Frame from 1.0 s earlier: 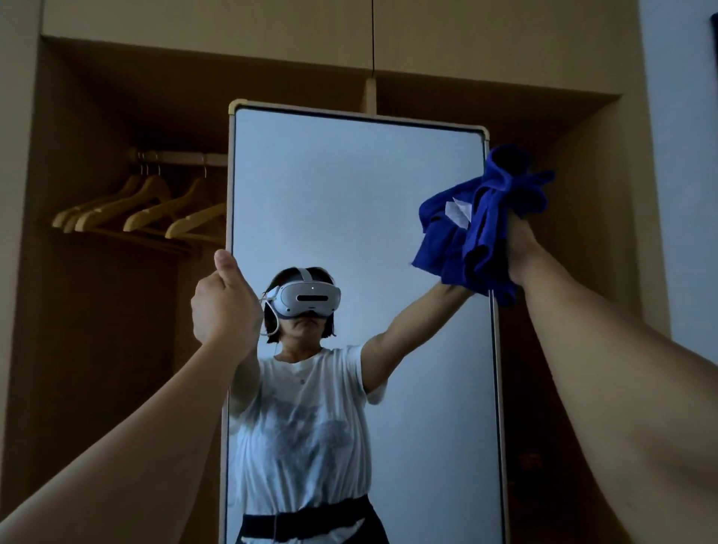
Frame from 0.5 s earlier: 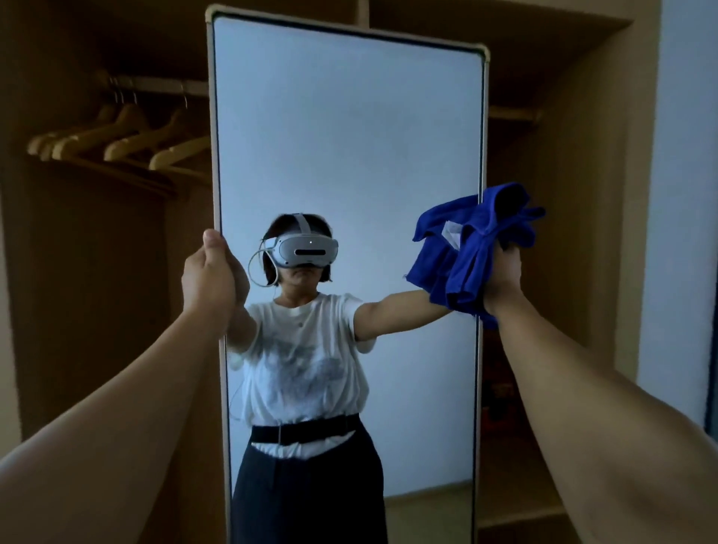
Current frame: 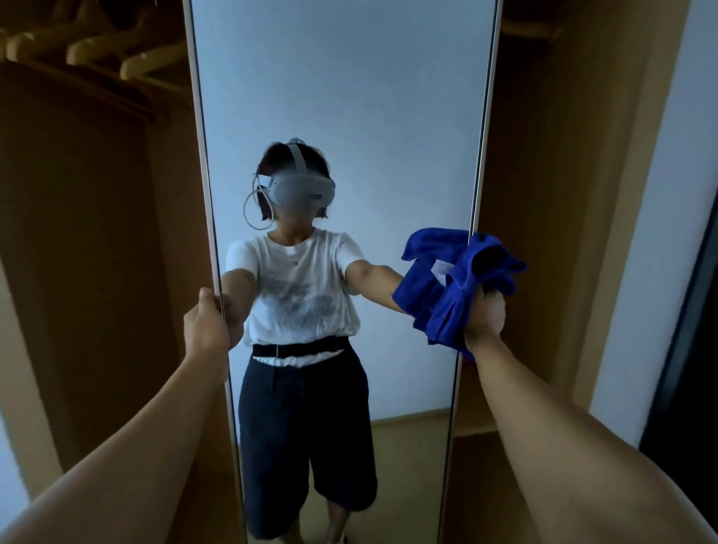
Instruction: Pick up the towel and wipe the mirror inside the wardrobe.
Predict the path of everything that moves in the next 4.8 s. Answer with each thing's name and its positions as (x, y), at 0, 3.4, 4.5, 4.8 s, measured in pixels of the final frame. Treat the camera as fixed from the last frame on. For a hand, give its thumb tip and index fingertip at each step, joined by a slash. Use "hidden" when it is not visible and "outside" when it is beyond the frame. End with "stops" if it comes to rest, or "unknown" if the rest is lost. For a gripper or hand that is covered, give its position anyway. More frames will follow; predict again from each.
blue towel: (462, 289) outside outside outside
left hand: (201, 290)/(228, 296) (227, 508)/(235, 502) outside outside
right hand: (469, 280)/(464, 286) outside outside outside

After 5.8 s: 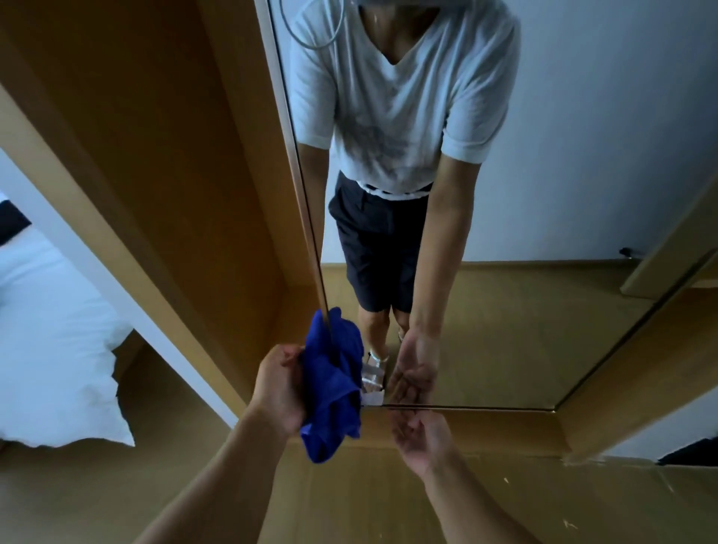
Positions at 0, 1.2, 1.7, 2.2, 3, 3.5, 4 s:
blue towel: (329, 385) (340, 320) (319, 190) outside hidden hidden hidden
left hand: (311, 353)/(331, 352) (333, 316)/(327, 250) (321, 136)/(291, 64) outside unknown

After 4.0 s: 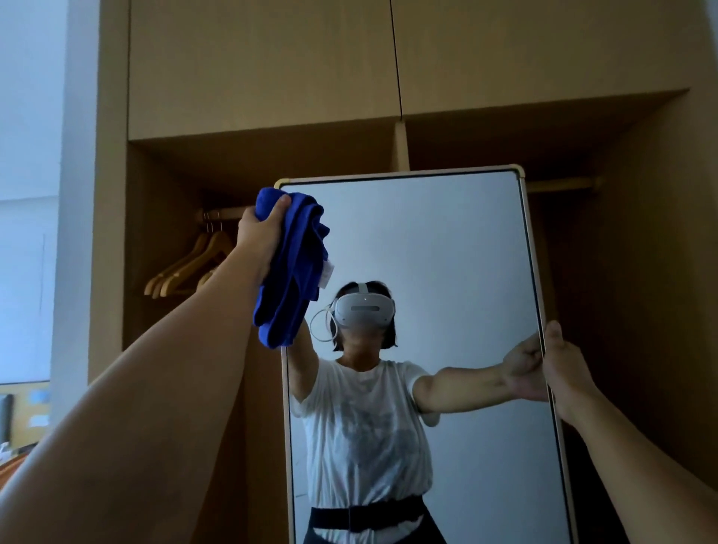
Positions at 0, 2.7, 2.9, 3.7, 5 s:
blue towel: (289, 264) outside outside outside outside
left hand: (286, 194)/(275, 208) outside outside outside (266, 531)/(265, 518)

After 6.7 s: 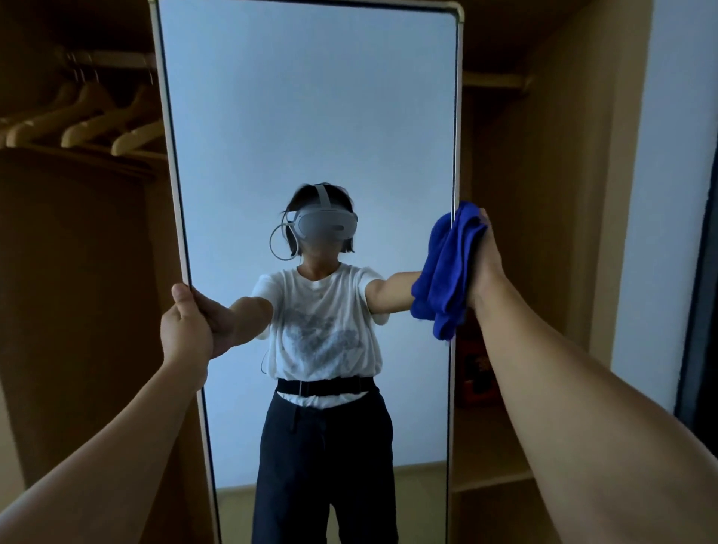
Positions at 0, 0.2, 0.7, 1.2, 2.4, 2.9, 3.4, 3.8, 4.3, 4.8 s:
blue towel: (452, 269) (442, 306) (446, 228) (419, 144) (228, 57) (240, 176) (263, 306) (352, 251) (385, 221) (268, 258)
left hand: (171, 281)/(203, 296) (174, 280)/(202, 295) (179, 279)/(206, 295) (145, 149)/(186, 190) (156, 157)/(186, 196) (167, 172)/(195, 174) (191, 305)/(212, 314) (178, 300)/(199, 303) (177, 299)/(205, 315) (187, 295)/(208, 312)
right hand: (474, 214)/(444, 225) (470, 242)/(437, 268) (453, 158)/(452, 180) (369, 128)/(392, 105) (163, 76)/outside (190, 204)/(193, 137) (228, 339)/(221, 281) (310, 271)/(321, 220) (340, 225)/(365, 178) (225, 291)/(229, 231)

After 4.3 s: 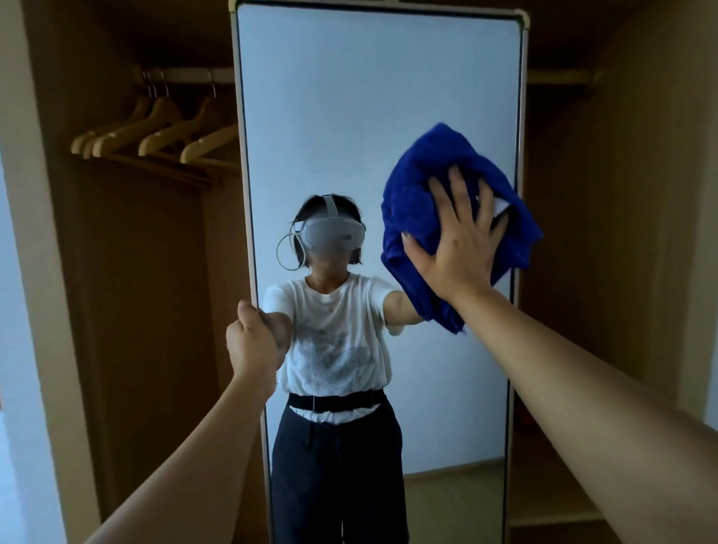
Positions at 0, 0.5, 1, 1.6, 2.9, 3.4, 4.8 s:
blue towel: (454, 224) (331, 262) (342, 386) (327, 509) outside outside outside
left hand: (241, 301)/(266, 319) (251, 298)/(270, 316) (251, 360)/(284, 375) (270, 541)/(291, 543) outside outside outside
right hand: (406, 228)/(433, 180) (289, 295)/(294, 234) (319, 432)/(306, 372) outside/(293, 505) outside outside outside

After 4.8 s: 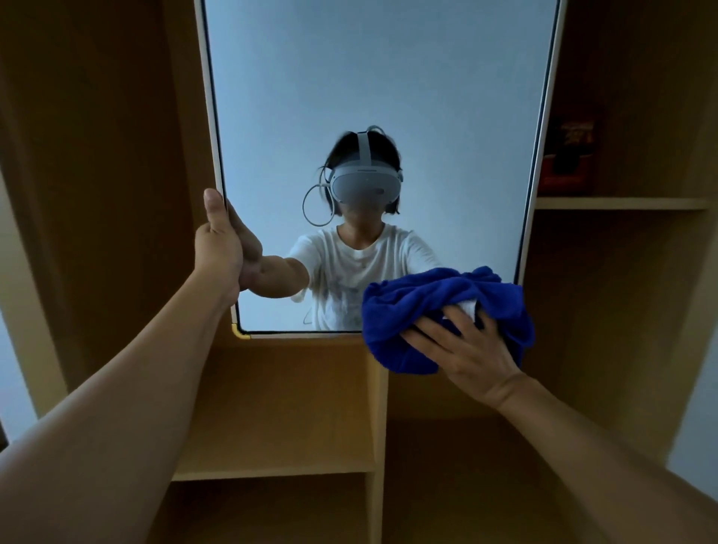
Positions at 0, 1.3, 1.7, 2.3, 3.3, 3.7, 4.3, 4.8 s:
blue towel: (447, 321) hidden hidden (481, 351) (334, 300) (376, 207) (335, 289) (468, 211)

